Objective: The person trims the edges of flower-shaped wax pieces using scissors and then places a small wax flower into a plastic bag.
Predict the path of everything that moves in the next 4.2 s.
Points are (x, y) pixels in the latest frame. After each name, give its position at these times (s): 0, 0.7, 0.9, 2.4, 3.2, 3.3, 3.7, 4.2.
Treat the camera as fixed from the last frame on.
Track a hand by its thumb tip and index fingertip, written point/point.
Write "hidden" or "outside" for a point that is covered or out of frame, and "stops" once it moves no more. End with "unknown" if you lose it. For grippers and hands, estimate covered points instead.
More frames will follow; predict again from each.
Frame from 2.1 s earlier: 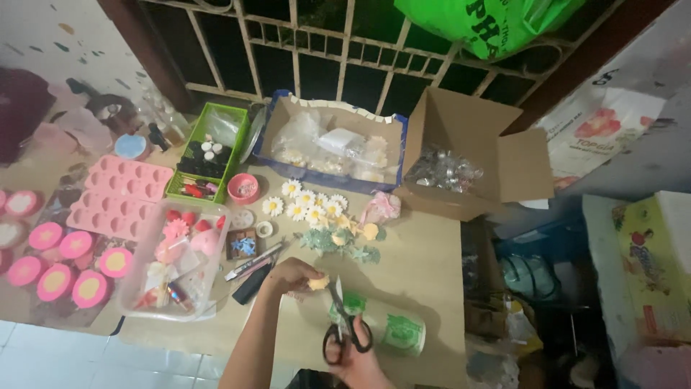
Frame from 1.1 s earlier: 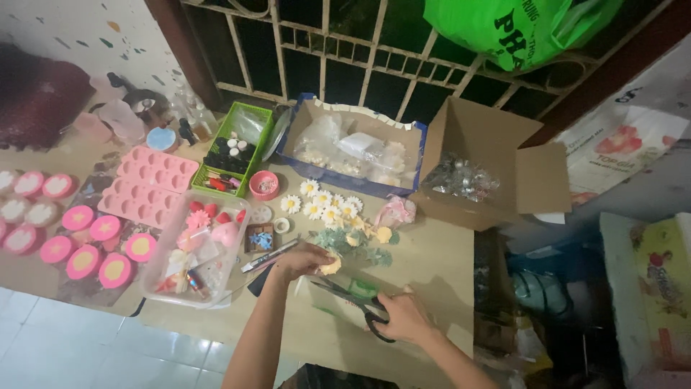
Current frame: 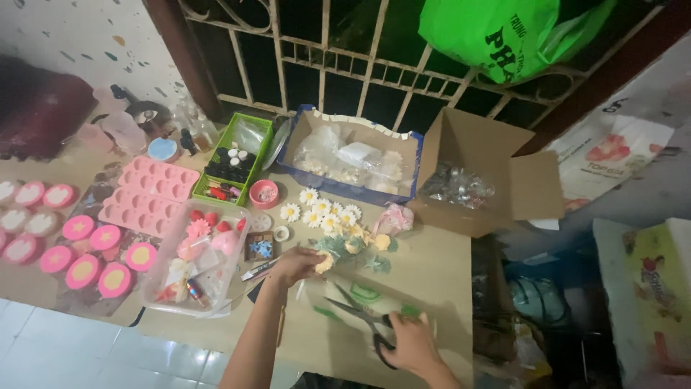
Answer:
black-handled scissors: (369, 320) (459, 344) (451, 341) (456, 382) stops
pale yellow wax flower: (324, 261) (343, 254) (364, 256) (426, 288) (414, 347) (409, 353) (412, 315) (421, 302)
left hand: (322, 257)/(320, 255) (333, 249)/(336, 244) (355, 253)/(360, 249) (426, 288)/(425, 288) (406, 304)/(424, 336) (399, 313)/(417, 335) (402, 315)/(402, 302) (411, 306)/(409, 292)
right hand: (377, 344)/(391, 315) (454, 355)/(468, 353) (441, 355)/(455, 353) (433, 288)/(453, 286) (432, 342)/(441, 332) (431, 357)/(435, 338) (461, 319)/(445, 307) (457, 302)/(456, 315)

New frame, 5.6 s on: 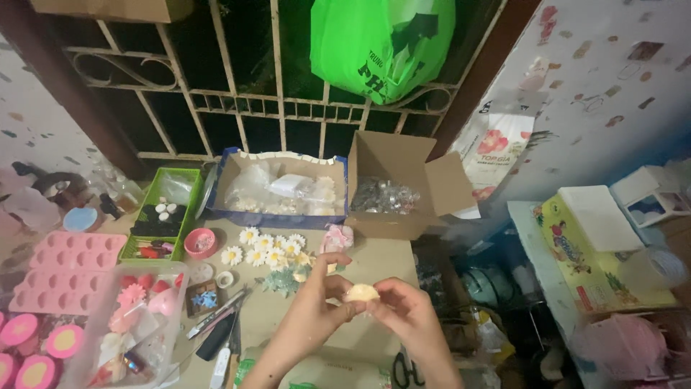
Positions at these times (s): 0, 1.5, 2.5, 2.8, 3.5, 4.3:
pale yellow wax flower: (362, 294) (352, 310) (361, 262) (365, 254) stops
roll of plastic wrap with green print: (322, 374) (322, 374) (322, 346) (325, 350) (320, 340) (326, 348)
left hand: (363, 305)/(347, 263) (344, 325)/(352, 280) (306, 306)/(295, 287) (267, 331)/(257, 320) (263, 326)/(249, 319) (302, 317)/(296, 314)
right hand: (370, 307)/(370, 298) (356, 312)/(346, 310) (364, 267)/(363, 270) (380, 257)/(380, 257) (380, 331)/(375, 329) (382, 338)/(376, 344)

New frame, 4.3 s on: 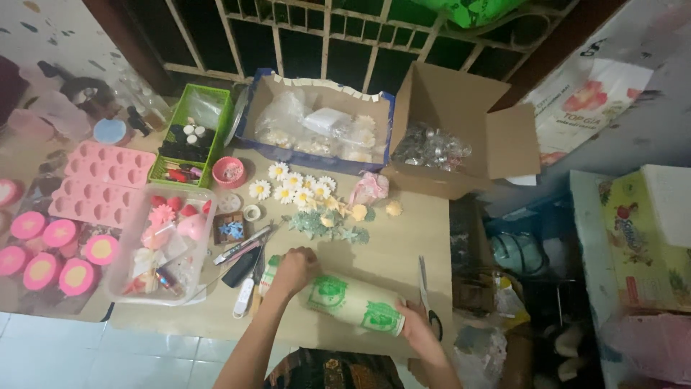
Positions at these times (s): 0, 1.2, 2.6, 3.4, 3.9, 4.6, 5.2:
roll of plastic wrap with green print: (339, 298) (337, 314) (333, 307) stops
left hand: (319, 265)/(313, 261) (301, 299)/(299, 295) (300, 342)/(310, 287) stops
right hand: (398, 297)/(389, 300) (395, 331)/(396, 317) (366, 302)/(365, 296) (361, 294)/(362, 286) (362, 288)/(362, 286) (360, 292)/(360, 292) (360, 284)/(359, 285)

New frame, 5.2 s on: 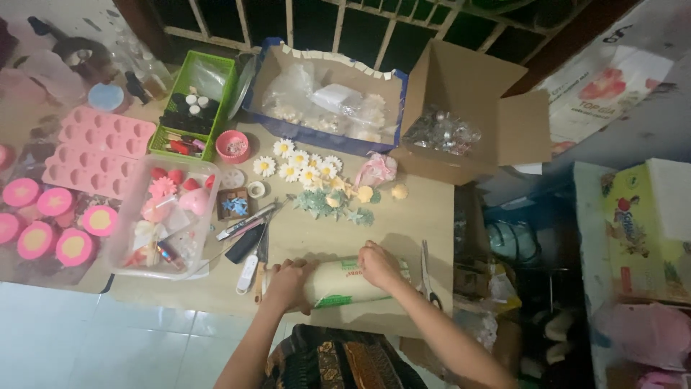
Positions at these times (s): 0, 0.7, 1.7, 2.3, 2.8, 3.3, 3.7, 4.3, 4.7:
pale yellow wax flower: (365, 193) (365, 193) (365, 193) (365, 193) (365, 193) (365, 193) (365, 193) (361, 197) (360, 268)
roll of plastic wrap with green print: (337, 282) (339, 281) (337, 290) (335, 293) (333, 299) (335, 292) stops
left hand: (305, 315)/(316, 263) (306, 313)/(316, 262) (327, 299)/(334, 259) (352, 271)/(354, 265) (347, 262)/(347, 259) (351, 254)/(351, 255) (359, 269)/(358, 267) (359, 269)/(356, 268) (362, 252)/(360, 252)
right hand: (365, 265)/(364, 265) (363, 262)/(365, 262) (359, 261)/(361, 261) (361, 259)/(362, 259) (361, 257)/(362, 258) (387, 272)/(389, 278) (373, 214)/(379, 211) (356, 202)/(365, 200) (367, 263)/(361, 251)

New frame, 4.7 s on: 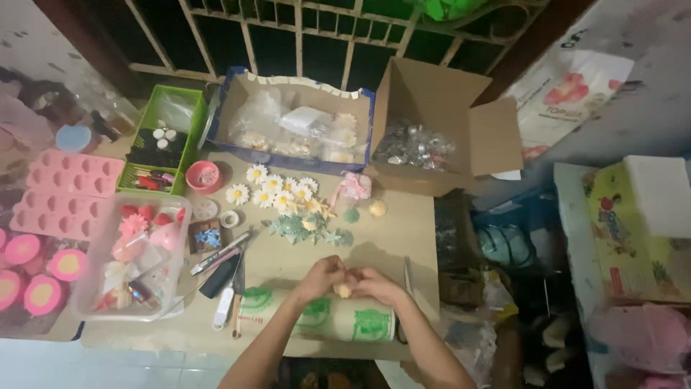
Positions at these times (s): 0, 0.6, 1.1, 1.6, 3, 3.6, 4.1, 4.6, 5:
black-handled scissors: (409, 287) (409, 287) (409, 287) (409, 287) (382, 369) (405, 334) (392, 334) (350, 331) (348, 329)
pale yellow wax flower: (342, 290) (341, 293) (342, 289) (343, 285) (342, 295) (341, 288) (339, 282) (335, 278) (334, 275)
left hand: (343, 273)/(342, 273) (339, 269)/(339, 265) (338, 282)/(339, 282) (346, 293)/(344, 280) (344, 289)/(344, 290) (341, 291)/(338, 286) (338, 285)/(335, 281) (332, 278)/(333, 276) (334, 273)/(333, 271)
right hand: (350, 284)/(343, 272) (344, 309)/(339, 290) (341, 305)/(339, 282) (343, 302)/(344, 286) (395, 388)/(381, 385) (413, 358)/(429, 327) (408, 356)/(415, 336) (359, 359)/(373, 348) (359, 355)/(369, 353)

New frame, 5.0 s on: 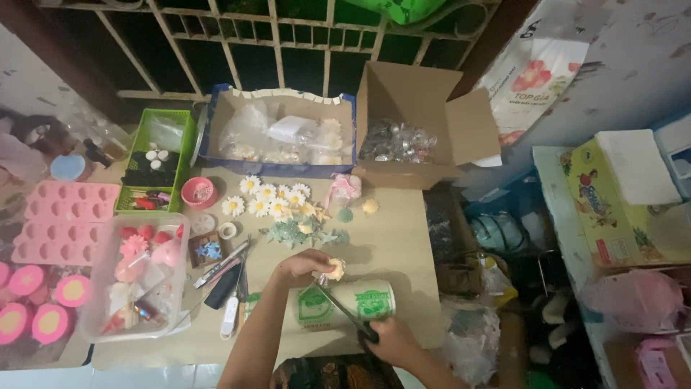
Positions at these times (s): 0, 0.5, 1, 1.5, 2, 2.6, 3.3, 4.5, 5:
black-handled scissors: (353, 318) (348, 317) (343, 314) (411, 305) (403, 355) (403, 355) (403, 355) hidden hidden
pale yellow wax flower: (335, 269) (334, 259) (332, 257) (335, 230) (353, 247) (362, 273) (365, 271) (354, 299) (358, 308)
left hand: (335, 267)/(334, 266) (332, 257)/(331, 258) (333, 258)/(327, 252) (324, 228)/(332, 223) (345, 247)/(349, 241) (348, 268)/(366, 265) (362, 272)/(369, 270) (359, 304)/(358, 291) (364, 332)/(360, 294)
right hand: (366, 343)/(376, 340) (357, 338)/(367, 337) (354, 334)/(358, 332) (404, 316)/(419, 307) (391, 270)/(387, 262) (391, 276)/(389, 277) (375, 271)/(378, 264) (395, 305)/(390, 290) (395, 293)/(393, 298)

